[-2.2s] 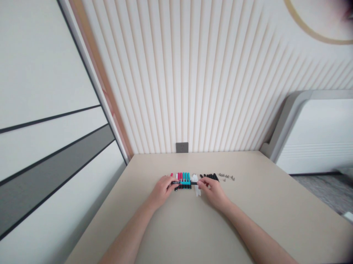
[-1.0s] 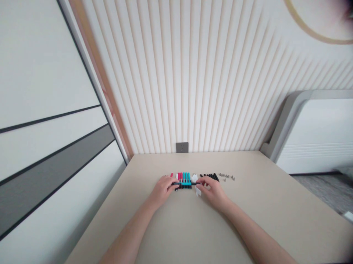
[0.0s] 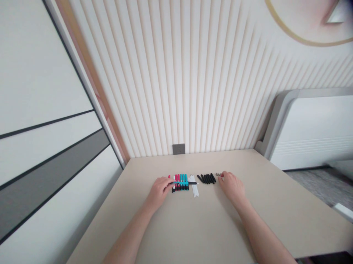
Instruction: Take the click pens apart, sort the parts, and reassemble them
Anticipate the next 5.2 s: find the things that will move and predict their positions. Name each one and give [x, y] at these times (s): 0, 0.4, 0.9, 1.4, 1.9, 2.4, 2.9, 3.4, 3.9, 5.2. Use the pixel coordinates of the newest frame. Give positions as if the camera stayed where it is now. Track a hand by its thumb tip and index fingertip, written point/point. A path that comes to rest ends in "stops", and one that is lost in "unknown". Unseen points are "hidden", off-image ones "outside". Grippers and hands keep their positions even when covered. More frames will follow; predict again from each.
teal click pen with black grip: [184, 183] [183, 181] [183, 181] [184, 183] [184, 183] [184, 183] [183, 185] [181, 180] [183, 183] [187, 191]
metal cone pen tip: [218, 175] [211, 176] [197, 181] [199, 183] [199, 182] [199, 183] [195, 188] [192, 193] [188, 199] [189, 212]
left hand: [174, 185]/[175, 183] [173, 184]/[175, 182] [172, 184]/[175, 182] [173, 185]/[175, 184] [173, 185]/[175, 184] [173, 185]/[175, 184] [173, 185]/[174, 184] [172, 174]/[170, 166] [183, 178]/[179, 166] [190, 190]/[184, 170]
right hand: [221, 178]/[221, 179] [213, 177]/[211, 178] [198, 181]/[197, 181] [199, 178]/[199, 190] [199, 179]/[199, 188] [199, 182]/[200, 187] [197, 185]/[199, 192] [192, 190]/[191, 201] [188, 193]/[192, 206] [186, 198]/[184, 194]

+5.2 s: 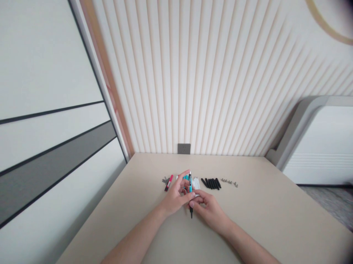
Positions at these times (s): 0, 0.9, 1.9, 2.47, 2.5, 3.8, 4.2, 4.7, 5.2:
teal click pen with black grip: [191, 194] [189, 200] [187, 195] [189, 183] [190, 182] [254, 163] stops
metal cone pen tip: [191, 217] [189, 221] [187, 215] hidden hidden hidden hidden hidden [259, 171]
left hand: [194, 194]/[189, 172] [194, 193]/[191, 178] [192, 189]/[189, 175] [188, 182]/[180, 168] [187, 182]/[180, 168] [186, 186]/[190, 187] [162, 169]/[164, 167] [168, 177]/[170, 177] [173, 181]/[174, 183]
right hand: [190, 202]/[187, 197] [203, 186]/[201, 193] [200, 189]/[201, 199] [197, 196]/[194, 197] [198, 194]/[195, 195] [259, 170]/[260, 172] [260, 169]/[259, 171] [258, 170]/[256, 167] [208, 176]/[204, 174]

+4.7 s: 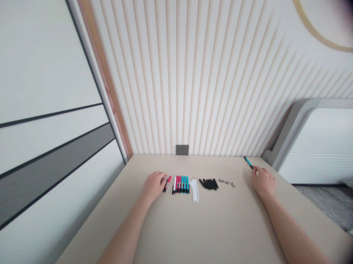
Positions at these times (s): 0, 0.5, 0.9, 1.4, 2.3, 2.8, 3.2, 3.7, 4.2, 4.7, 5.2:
red pen barrel: [167, 183] [169, 182] [172, 180] [176, 176] [195, 183] [195, 178] [194, 179] [194, 180] [193, 180] [193, 180] [191, 188]
small metal pen clicker: hidden hidden hidden hidden hidden hidden hidden hidden [163, 181] [164, 179] [184, 186]
left hand: [166, 178]/[168, 178] [171, 182]/[172, 184] [170, 186]/[175, 185] [171, 182]/[179, 176] [159, 181]/[167, 178] [162, 179]/[165, 182] [163, 180]/[164, 183] [163, 181]/[164, 184] [163, 183]/[164, 185] [165, 179]/[165, 182] [187, 194]/[188, 195]
right hand: [254, 171]/[253, 167] [206, 177]/[201, 175] [205, 183]/[201, 183] [203, 183]/[199, 181] [200, 187]/[196, 186] [201, 183]/[198, 178] [201, 185]/[198, 180] [201, 185]/[197, 183] [200, 186]/[196, 184] [200, 186]/[195, 184] [196, 191]/[191, 191]

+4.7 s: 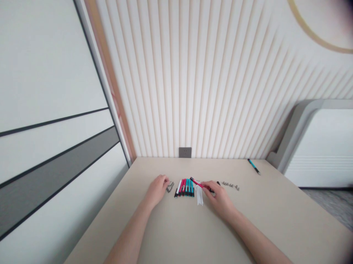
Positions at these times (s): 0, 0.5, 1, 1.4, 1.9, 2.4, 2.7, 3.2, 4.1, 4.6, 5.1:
red pen barrel: [197, 183] [195, 191] [194, 192] [195, 191] [192, 186] [194, 187] [193, 188] [195, 189] [190, 184] stops
white pen refill: hidden hidden hidden hidden hidden hidden hidden hidden [199, 196] [199, 201] [200, 206]
small metal pen clicker: [168, 181] [188, 188] hidden hidden hidden hidden hidden hidden hidden hidden hidden
left hand: [169, 182]/[169, 185] [191, 197]/[192, 198] [192, 197]/[194, 199] [193, 195]/[195, 198] [188, 189]/[191, 184] [189, 190]/[192, 188] [190, 191]/[193, 190] [190, 194]/[194, 192] [182, 186]/[186, 185] stops
right hand: [204, 188]/[200, 187] [200, 194]/[195, 194] [198, 199]/[194, 195] [200, 196]/[197, 196] [207, 186]/[204, 188] [204, 188]/[202, 190] [203, 190]/[201, 190] [205, 188]/[202, 189] [201, 199]/[199, 200] [202, 203]/[201, 207] [201, 206]/[199, 210]

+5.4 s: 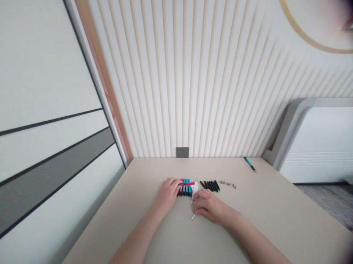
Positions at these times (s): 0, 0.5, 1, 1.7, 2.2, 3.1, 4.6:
red pen barrel: [187, 184] [189, 186] [192, 190] [190, 187] [191, 186] [190, 183] [183, 186]
white pen refill: [195, 213] [201, 186] [201, 191] [201, 188] [202, 187] [203, 181] [203, 190]
right hand: [196, 209]/[196, 213] [205, 187]/[202, 189] [203, 192]/[197, 188] [203, 189]/[201, 191] [203, 187]/[201, 188] [207, 182]/[206, 185] [209, 194]/[203, 196]

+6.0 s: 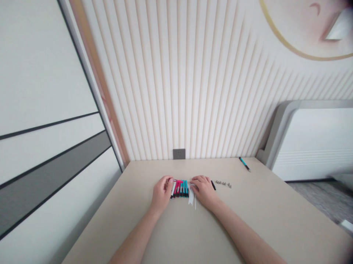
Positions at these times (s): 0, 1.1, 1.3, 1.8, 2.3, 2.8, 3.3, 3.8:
red pen barrel: [177, 181] [188, 182] [188, 184] [176, 174] [187, 188] [186, 187] [188, 189] [184, 186]
white pen refill: [195, 199] [195, 199] [195, 199] [195, 199] [194, 209] [197, 187] [199, 189] [197, 186]
left hand: [172, 180]/[174, 179] [180, 184]/[181, 182] [181, 186]/[183, 183] [177, 182]/[179, 182] [179, 189]/[183, 188] [178, 189]/[182, 188] [180, 190]/[183, 190] [177, 187]/[180, 187]
right hand: [192, 185]/[189, 184] [198, 185]/[193, 184] [198, 184]/[194, 183] [199, 191]/[196, 191] [193, 206]/[193, 210] [201, 188]/[197, 190] [201, 190]/[193, 186] [201, 187]/[199, 189]

